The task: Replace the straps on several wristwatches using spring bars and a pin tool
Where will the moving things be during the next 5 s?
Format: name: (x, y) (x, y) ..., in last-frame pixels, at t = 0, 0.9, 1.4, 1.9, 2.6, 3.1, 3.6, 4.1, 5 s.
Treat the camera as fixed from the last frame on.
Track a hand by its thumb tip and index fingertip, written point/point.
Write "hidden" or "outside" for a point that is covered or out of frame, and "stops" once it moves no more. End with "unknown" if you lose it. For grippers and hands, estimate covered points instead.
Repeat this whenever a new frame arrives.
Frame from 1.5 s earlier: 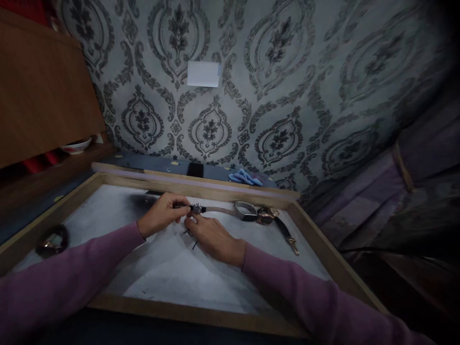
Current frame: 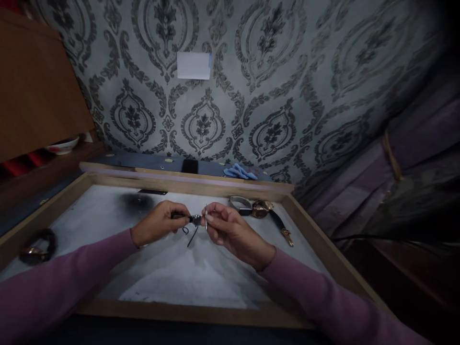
small silver wristwatch: (196, 219) (200, 227) (201, 232) (203, 244) (199, 235) (201, 232) (201, 227) (198, 219) (198, 221)
short watch strap with buckle: (182, 217) hidden hidden (184, 229) hidden hidden hidden hidden (178, 229)
left hand: (191, 221)/(189, 226) (194, 220)/(200, 223) (197, 224)/(203, 225) (199, 238)/(199, 244) (196, 235)/(192, 238) (196, 233)/(194, 235) (196, 228)/(192, 230) (194, 221)/(188, 223) (199, 219)/(190, 224)
right hand: (205, 217)/(206, 214) (199, 219)/(206, 231) (203, 225)/(207, 228) (198, 236)/(204, 238) (197, 243)/(201, 243) (198, 233)/(206, 237) (199, 225)/(205, 231) (205, 219)/(200, 211) (204, 230)/(194, 212)

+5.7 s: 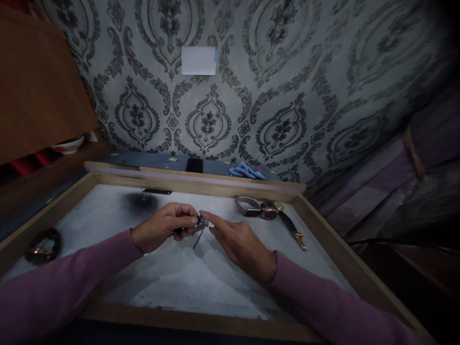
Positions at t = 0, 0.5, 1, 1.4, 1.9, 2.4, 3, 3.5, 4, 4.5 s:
small silver wristwatch: (203, 221) (205, 213) (206, 224) (206, 230) (212, 234) (211, 227) (213, 228) (208, 233) (206, 234) (205, 227)
short watch strap with buckle: (183, 230) (182, 227) (184, 233) (186, 241) (192, 229) (194, 212) (199, 208) (191, 218) (189, 222) (186, 215)
thin metal pin tool: (209, 227) (215, 215) (212, 211) (212, 212) (212, 212) (213, 212) hidden hidden hidden (222, 212)
left hand: (204, 221)/(196, 224) (203, 219)/(191, 223) (207, 224)/(197, 230) (211, 230)/(199, 236) (210, 237)/(205, 235) (207, 220)/(202, 215) (208, 225)/(199, 223) (209, 230)/(199, 230) (203, 235)/(198, 234) (206, 224)/(200, 226)
right hand: (216, 230)/(199, 213) (221, 225)/(206, 221) (210, 231)/(200, 217) (211, 234)/(202, 233) (209, 235)/(206, 240) (205, 224)/(207, 225) (208, 220)/(210, 225) (201, 229)/(205, 233) (199, 232)/(202, 232) (223, 214)/(213, 206)

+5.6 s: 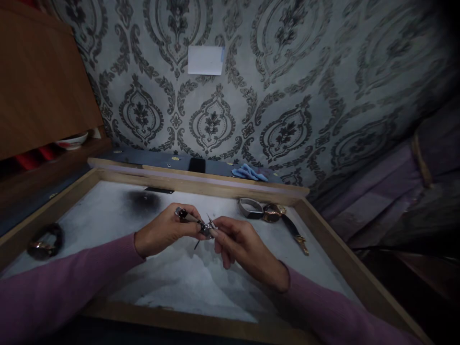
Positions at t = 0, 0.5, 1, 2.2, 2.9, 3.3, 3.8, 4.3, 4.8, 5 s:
short watch strap with buckle: (189, 217) (189, 214) (192, 211) (194, 211) (190, 212) (191, 214) (188, 211) (185, 238) (187, 257) (187, 257)
left hand: (212, 232)/(205, 230) (215, 229)/(203, 227) (209, 218)/(203, 221) (209, 221)/(202, 226) (208, 224)/(201, 224) (209, 225)/(200, 225) (205, 221)/(197, 220) (186, 253)/(180, 252) (207, 235)/(199, 233) (209, 232)/(204, 239)
right hand: (209, 231)/(209, 239) (211, 228)/(217, 240) (212, 226)/(218, 238) (211, 230)/(215, 239) (212, 229)/(216, 240) (215, 233)/(213, 239) (211, 227)/(214, 237) (210, 224)/(217, 233) (209, 227)/(214, 235) (206, 230)/(213, 238)

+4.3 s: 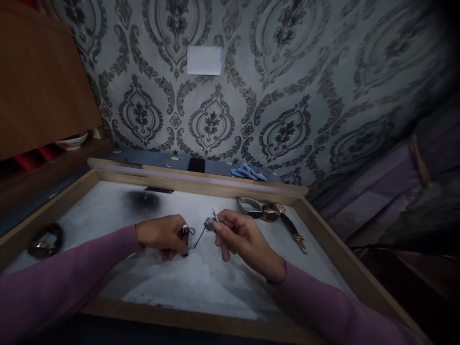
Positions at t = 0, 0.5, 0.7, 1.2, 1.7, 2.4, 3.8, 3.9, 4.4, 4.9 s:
small silver wristwatch: (210, 224) (207, 226) (206, 229) (205, 230) (206, 232) (201, 223) (202, 222) (202, 224) (201, 221) (200, 219)
short watch strap with buckle: (185, 237) (186, 253) stops
thin metal pin tool: (215, 215) (212, 219) (210, 221) (209, 221) (211, 223) (211, 221) (210, 222) (212, 222) (212, 218) (211, 225)
left hand: (185, 252)/(180, 251) (207, 234)/(199, 232) (208, 231)/(203, 238) (206, 232)/(199, 232) (205, 224)/(197, 224) (210, 223)/(197, 224) (211, 227)/(202, 226) (210, 231)/(202, 228) (209, 227)/(204, 229) (210, 223)/(204, 229)
right hand: (209, 223)/(217, 232) (208, 226)/(213, 234) (205, 229)/(212, 237) (205, 229)/(213, 238) (206, 228)/(213, 237) (207, 226)/(208, 234) (205, 228)/(210, 238) (205, 230)/(212, 238) (210, 225)/(212, 237) (209, 230)/(208, 241)

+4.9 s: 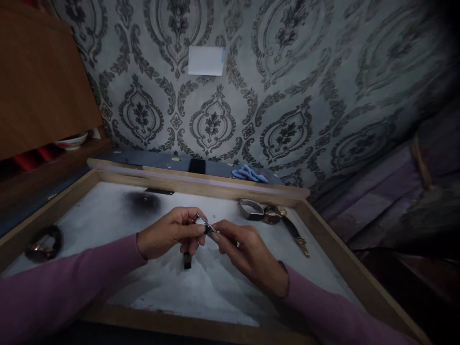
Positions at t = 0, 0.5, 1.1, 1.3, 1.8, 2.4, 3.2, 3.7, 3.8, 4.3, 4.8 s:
small silver wristwatch: (201, 222) (199, 217) (200, 216) (200, 217) (200, 218) (200, 219) (212, 203) (201, 198) (202, 198) (204, 202) (201, 204)
thin metal pin tool: (213, 228) (213, 227) (214, 227) (214, 227) (213, 229) (210, 227) (222, 195) (212, 202) stops
left hand: (212, 227)/(205, 232) (209, 221)/(202, 229) (208, 218)/(203, 224) (208, 219)/(202, 224) (209, 219)/(202, 226) (210, 219)/(203, 226) (217, 207)/(213, 209) (207, 197)/(203, 205) (207, 198)/(204, 204) (208, 194)/(208, 207) (211, 206)/(207, 216)
right hand: (211, 234)/(209, 244) (214, 235)/(201, 232) (219, 235)/(202, 224) (218, 236)/(201, 224) (216, 236)/(201, 229) (221, 236)/(203, 226) (223, 199)/(218, 208) (214, 206)/(209, 214) (214, 205)/(211, 216) (215, 206)/(215, 219) (214, 208)/(215, 221)

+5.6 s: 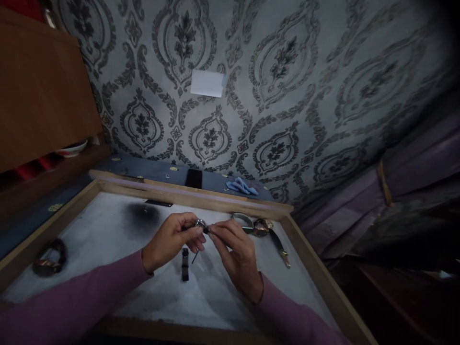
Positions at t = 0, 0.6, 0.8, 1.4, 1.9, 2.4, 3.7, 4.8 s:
right hand: (213, 233)/(206, 233) (216, 236)/(205, 233) (214, 236)/(204, 232) (213, 229)/(209, 234) (216, 235)/(208, 232) (214, 239)/(205, 238) (211, 249)/(200, 242) (223, 236)/(216, 240)

